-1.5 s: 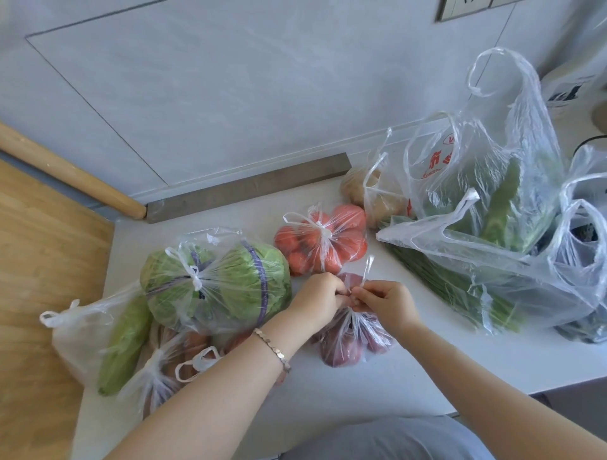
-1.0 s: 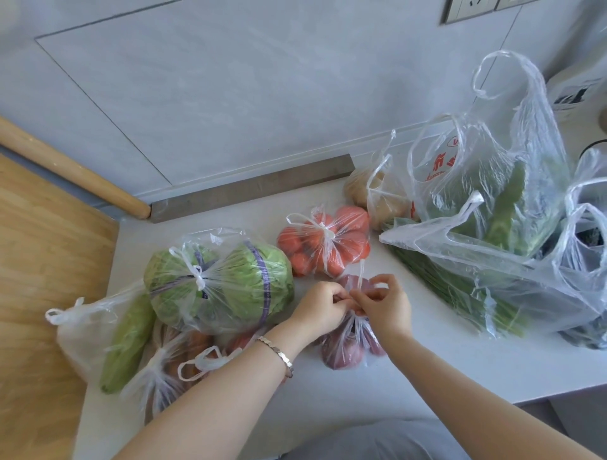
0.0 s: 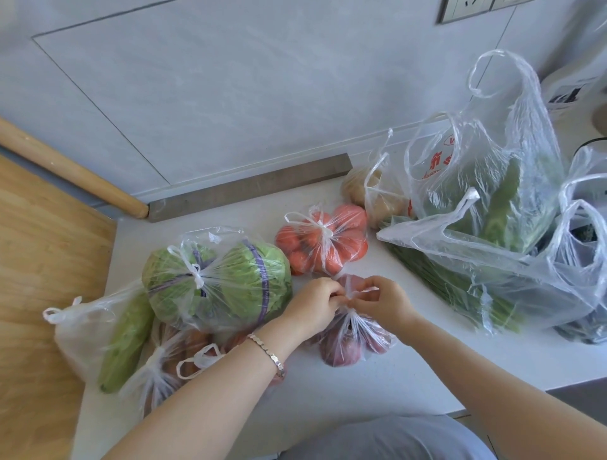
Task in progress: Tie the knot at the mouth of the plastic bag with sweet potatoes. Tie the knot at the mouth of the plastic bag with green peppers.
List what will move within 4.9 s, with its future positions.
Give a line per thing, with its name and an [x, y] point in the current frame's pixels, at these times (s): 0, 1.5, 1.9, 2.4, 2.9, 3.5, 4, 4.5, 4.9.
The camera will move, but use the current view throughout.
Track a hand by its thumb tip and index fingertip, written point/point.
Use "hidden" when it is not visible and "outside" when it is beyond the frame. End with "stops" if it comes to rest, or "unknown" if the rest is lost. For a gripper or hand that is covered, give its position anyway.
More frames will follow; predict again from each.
plastic bag of purple sweet potatoes: [350, 332] [344, 326] [343, 327] [364, 323] stops
plastic bag of green peppers: [479, 278] [479, 278] [479, 278] [468, 278] [524, 262] [539, 262] [533, 279] [525, 308] [519, 305]
left hand: [346, 291]/[346, 295] [330, 297]/[331, 305] [323, 299]/[322, 305] [430, 235]/[426, 201] [454, 157]/[460, 172] [430, 181]/[459, 137] [519, 192]/[559, 179] [535, 203]/[559, 196] [511, 230]/[511, 213]
right hand: [346, 303]/[354, 295] [356, 329]/[363, 339] [359, 317]/[360, 327] [495, 201]/[500, 186] [549, 200]/[585, 222] [566, 155]/[585, 143] [558, 210]/[584, 200] [507, 254]/[539, 250] [517, 207]/[517, 241]

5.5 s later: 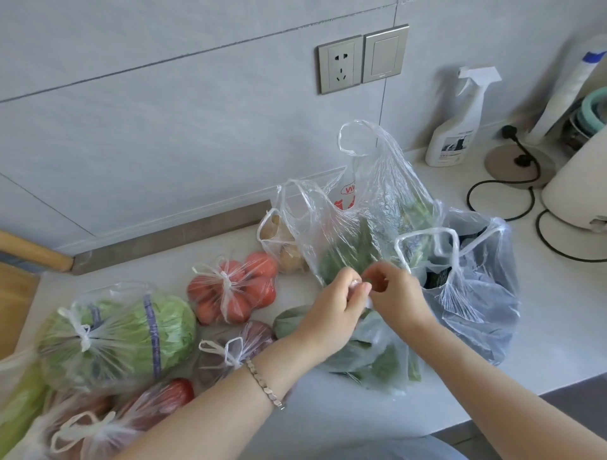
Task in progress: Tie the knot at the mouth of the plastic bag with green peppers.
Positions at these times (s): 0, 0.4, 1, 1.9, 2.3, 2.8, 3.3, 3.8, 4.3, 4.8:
plastic bag of green peppers: [365, 351] [365, 354] [354, 353] [353, 359] [351, 361] [338, 378] [344, 378] [345, 379] stops
left hand: [366, 281]/[360, 296] [339, 283]/[341, 293] [281, 298]/[286, 299] [331, 315]/[342, 302] [317, 321]/[326, 308] [345, 269]/[354, 269] [355, 313]/[342, 325] [341, 331]/[342, 337] [359, 346]/[347, 352] [348, 355]/[345, 354]
right hand: [358, 283]/[365, 282] [351, 304]/[345, 293] [415, 313]/[420, 319] [366, 335]/[357, 338] [358, 327]/[363, 359] [340, 339]/[349, 353] [348, 323]/[341, 335] [349, 327]/[343, 336] [361, 327]/[355, 340] [355, 352]/[335, 338]

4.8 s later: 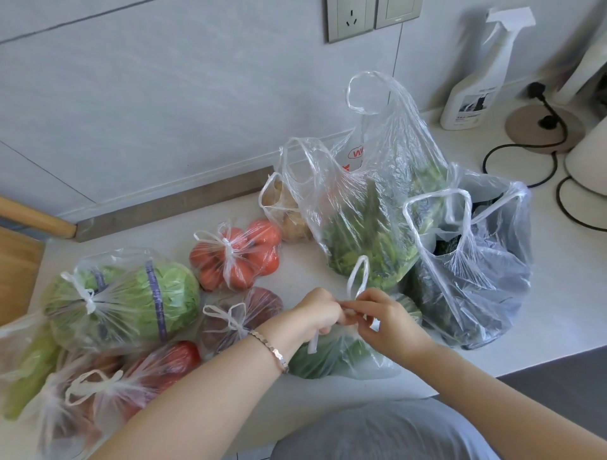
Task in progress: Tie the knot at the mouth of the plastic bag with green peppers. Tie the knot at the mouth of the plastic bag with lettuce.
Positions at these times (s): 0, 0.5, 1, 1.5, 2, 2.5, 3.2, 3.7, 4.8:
plastic bag of leafy lettuce with red print: [375, 214] [375, 214] [375, 214] [375, 214] [375, 214] [375, 214] [375, 209] [323, 236] [318, 276]
left hand: [351, 321]/[348, 321] [358, 312]/[347, 326] [347, 311]/[347, 316] [347, 313]/[353, 319] [342, 304]/[345, 314] [322, 237]/[318, 227] [291, 136]/[289, 140] [328, 169]/[315, 98] [261, 233]/[246, 238]
right hand: [359, 319]/[338, 305] [359, 318]/[357, 320] [356, 324]/[350, 319] [347, 320]/[339, 314] [364, 321]/[369, 322] [353, 271]/[345, 269] [368, 106]/[372, 115] [329, 142]/[308, 146] [366, 230]/[377, 226]

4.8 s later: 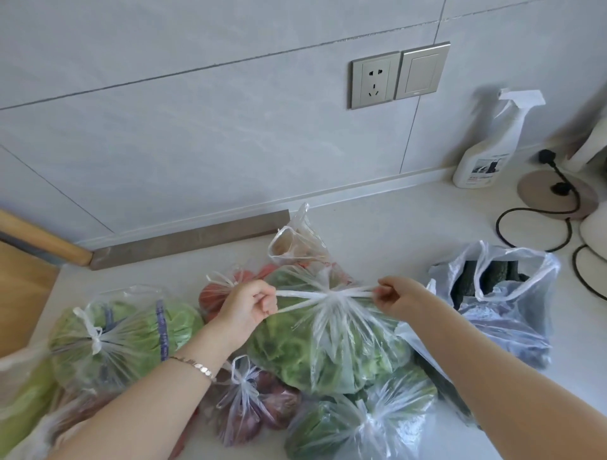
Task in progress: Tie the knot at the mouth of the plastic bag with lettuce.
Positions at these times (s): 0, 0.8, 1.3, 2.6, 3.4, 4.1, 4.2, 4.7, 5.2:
plastic bag of leafy lettuce with red print: [328, 334] [334, 337] [333, 336] [334, 340] [335, 339] [333, 342] [333, 342] [331, 340] [394, 236]
small plastic bag of mushrooms: [298, 246] [298, 246] [298, 246] [298, 246] [298, 246] [298, 246] [298, 246] [298, 246] [306, 256]
left hand: [275, 287]/[261, 292] [306, 249]/[307, 224] [303, 252]/[297, 228] [340, 275]/[334, 285] [336, 274]/[330, 286] [335, 283]/[338, 287] [332, 281]/[337, 291] [330, 264]/[333, 279] [289, 232]/[274, 217]
right hand: [378, 287]/[391, 285] [349, 273]/[367, 257] [342, 275]/[332, 283] [340, 270]/[352, 270] [344, 283]/[346, 277] [342, 292]/[346, 294] [339, 301]/[344, 305] [329, 302]/[340, 279] [402, 181]/[394, 178]

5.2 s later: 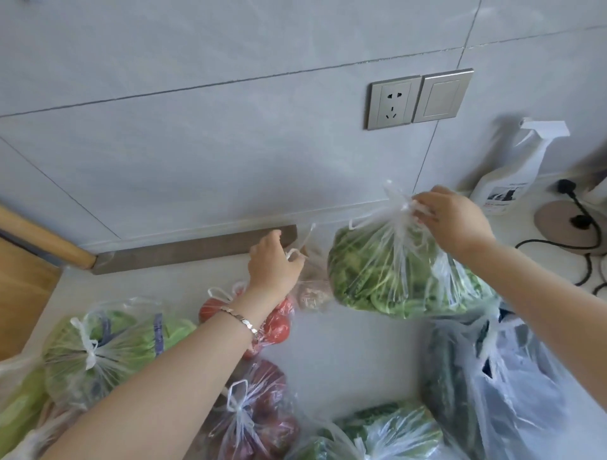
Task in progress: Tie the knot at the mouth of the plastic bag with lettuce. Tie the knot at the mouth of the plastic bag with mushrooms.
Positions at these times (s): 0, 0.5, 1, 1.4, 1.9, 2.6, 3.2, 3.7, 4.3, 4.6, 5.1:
small plastic bag of mushrooms: [312, 279] [314, 265] [311, 283] [311, 345] [317, 370] [342, 411] [331, 378] [333, 375] [335, 388] [331, 382] [331, 381]
left hand: [296, 254]/[281, 236] [307, 256]/[313, 255] [310, 286]/[316, 277] [288, 313]/[285, 309] [297, 337]/[290, 348] [345, 370]/[352, 318] [304, 355]/[292, 378] [304, 318]/[309, 320] [343, 331]/[355, 319] [342, 344]/[345, 326] [331, 343]/[330, 332]
right hand: [418, 210]/[409, 205] [326, 231]/[295, 207] [328, 226]/[331, 226] [314, 286]/[324, 254] [328, 367]/[341, 361] [339, 372]/[328, 366] [369, 359]/[376, 362] [355, 328]/[355, 315] [339, 350]/[332, 356] [337, 344]/[331, 352] [333, 342]/[328, 344]

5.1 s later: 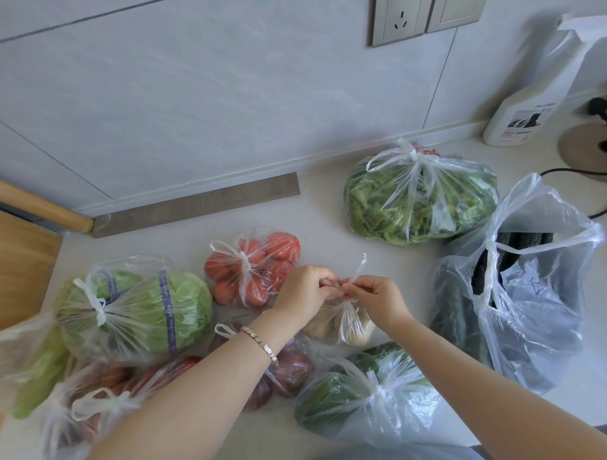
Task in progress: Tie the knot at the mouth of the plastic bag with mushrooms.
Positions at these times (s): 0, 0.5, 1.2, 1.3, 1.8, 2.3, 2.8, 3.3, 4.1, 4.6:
left hand: [340, 287]/[339, 277] [347, 288]/[348, 282] [352, 290]/[350, 292] [348, 290]/[349, 292] [344, 292]/[342, 299] [341, 290]/[345, 289] [348, 290]/[347, 282] [347, 296]/[345, 288] stops
right hand: [342, 286]/[337, 289] [343, 287]/[338, 291] [348, 282]/[361, 278] [348, 285]/[359, 280] [347, 297]/[354, 292] [342, 297]/[349, 288] [345, 295]/[356, 294] [342, 300]/[354, 296] [351, 298]/[344, 295] [349, 301]/[361, 294]

